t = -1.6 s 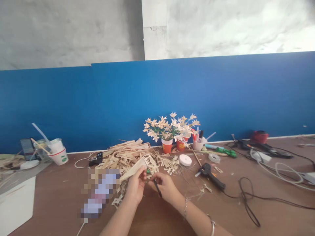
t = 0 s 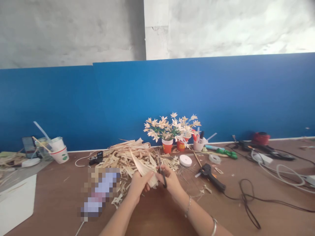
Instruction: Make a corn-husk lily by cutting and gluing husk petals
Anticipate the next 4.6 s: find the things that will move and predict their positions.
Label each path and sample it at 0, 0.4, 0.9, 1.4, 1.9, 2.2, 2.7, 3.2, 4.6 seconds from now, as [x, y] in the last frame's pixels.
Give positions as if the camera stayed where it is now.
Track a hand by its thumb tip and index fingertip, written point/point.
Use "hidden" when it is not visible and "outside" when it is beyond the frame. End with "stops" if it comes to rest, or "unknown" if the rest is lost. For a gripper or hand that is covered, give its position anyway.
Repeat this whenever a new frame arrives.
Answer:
pale tapered corn husk: [144, 170] [145, 172] [136, 168] [135, 167] [135, 166] [134, 165] [137, 168] stops
black-handled scissors: [162, 172] [163, 172] [158, 179] [156, 182] [156, 182] [157, 182] [157, 184] [159, 186] [161, 191]
left hand: [154, 170]/[152, 176] [155, 175]/[153, 175] [144, 165]/[144, 170] [142, 164]/[143, 169] [140, 162]/[142, 169] [141, 162]/[142, 171] [142, 163]/[142, 173] stops
right hand: [155, 174]/[157, 170] [156, 173]/[159, 171] [152, 180]/[154, 180] [149, 184]/[153, 184] [150, 184]/[154, 185] [150, 187]/[155, 186] [153, 192]/[157, 189] [154, 195]/[159, 192] [156, 199]/[159, 195]

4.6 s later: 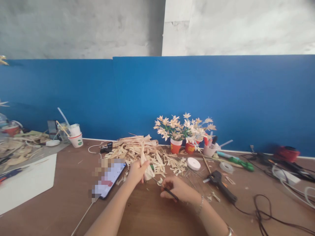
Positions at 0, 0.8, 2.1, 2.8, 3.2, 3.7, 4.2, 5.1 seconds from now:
black-handled scissors: [166, 189] [166, 186] [165, 184] [169, 171] [173, 173] [169, 176] [165, 180] [165, 179]
left hand: [150, 161]/[146, 170] [147, 158]/[145, 169] [148, 159]/[149, 164] [157, 163]/[157, 171] [154, 162]/[153, 166] [152, 160]/[153, 168] [149, 160]/[153, 170] [150, 160]/[155, 172]
right hand: [160, 196]/[163, 192] [161, 192]/[163, 189] [158, 186]/[163, 187] [163, 175]/[166, 170] [170, 178]/[170, 174] [164, 180]/[167, 178] [158, 184]/[163, 185] [158, 182]/[163, 184]

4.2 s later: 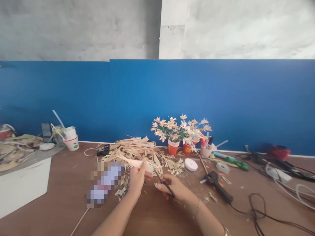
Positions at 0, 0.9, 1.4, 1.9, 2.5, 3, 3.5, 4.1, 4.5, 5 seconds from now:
black-handled scissors: [163, 182] [162, 181] [162, 181] [163, 184] [164, 187] [164, 189] [164, 190] [165, 192] [165, 192] [165, 190]
left hand: [146, 162]/[151, 172] [148, 162]/[153, 174] [146, 161]/[149, 170] [147, 160]/[147, 167] [149, 164]/[147, 169] [150, 165]/[147, 171] [149, 164]/[146, 173] [147, 161]/[144, 175] stops
right hand: [156, 186]/[160, 187] [156, 185]/[160, 186] [156, 185]/[161, 187] [157, 188]/[161, 189] [158, 195]/[163, 194] [159, 196]/[164, 196] [160, 198]/[163, 196] [161, 198]/[161, 197] [162, 197]/[162, 196] [162, 196]/[162, 195]

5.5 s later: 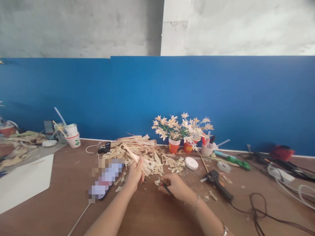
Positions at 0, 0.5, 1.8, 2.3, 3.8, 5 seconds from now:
pale tapered corn husk: [139, 161] [141, 162] [142, 163] [146, 163] [140, 158] [140, 161]
black-handled scissors: [165, 186] [165, 184] [166, 185] [167, 186] [175, 172] [174, 172]
left hand: [143, 157]/[144, 169] [145, 157]/[146, 165] [147, 160]/[145, 169] [152, 164]/[150, 172] [140, 165]/[138, 156] [152, 188]/[153, 188]
right hand: [160, 189]/[163, 190] [161, 187]/[163, 188] [163, 191]/[166, 191] [164, 193]/[166, 193] [173, 177]/[176, 169] [176, 176]/[175, 169]

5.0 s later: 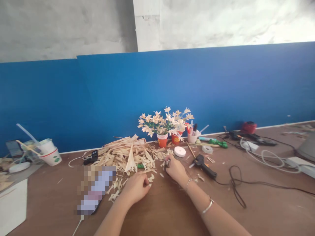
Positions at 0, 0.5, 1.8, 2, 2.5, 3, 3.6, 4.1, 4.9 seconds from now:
small cut husk petal: [149, 185] hidden [152, 172] [150, 172] [152, 173] [148, 171] [149, 171] [154, 173] [152, 173]
left hand: [147, 186]/[148, 186] [144, 185]/[148, 187] [149, 174]/[151, 177] [147, 172]/[149, 176] [148, 174]/[148, 177] [146, 171]/[146, 174] [146, 173]/[148, 175] [151, 176]/[155, 177] [150, 177]/[152, 178]
right hand: [168, 169]/[166, 162] [166, 165]/[164, 165] [156, 174]/[155, 176] [159, 170]/[157, 172] [157, 174]/[156, 175] [166, 171]/[162, 172] [166, 174]/[164, 176] [159, 177]/[158, 178] [157, 175]/[155, 178]

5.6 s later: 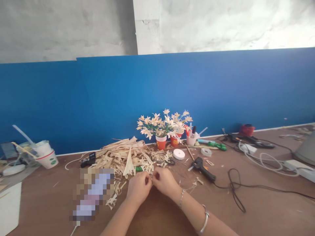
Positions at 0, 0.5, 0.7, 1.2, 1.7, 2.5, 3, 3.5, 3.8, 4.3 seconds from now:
black-handled scissors: [166, 164] [166, 164] [164, 165] [155, 165] [147, 164] stops
left hand: [148, 179]/[149, 182] [143, 173]/[145, 176] [143, 173]/[145, 176] [149, 171]/[150, 173] [142, 170]/[143, 173] [142, 170]/[144, 172] [146, 174]/[148, 177] [143, 175]/[146, 178] [142, 176]/[144, 177] [142, 178]/[147, 178]
right hand: [155, 178]/[154, 180] [175, 165]/[170, 164] [174, 164]/[171, 165] [161, 165]/[158, 165] [161, 167]/[155, 159] [154, 174]/[148, 165] [152, 173]/[151, 177] [156, 178]/[155, 184] [158, 179]/[155, 184] [159, 175]/[155, 177]

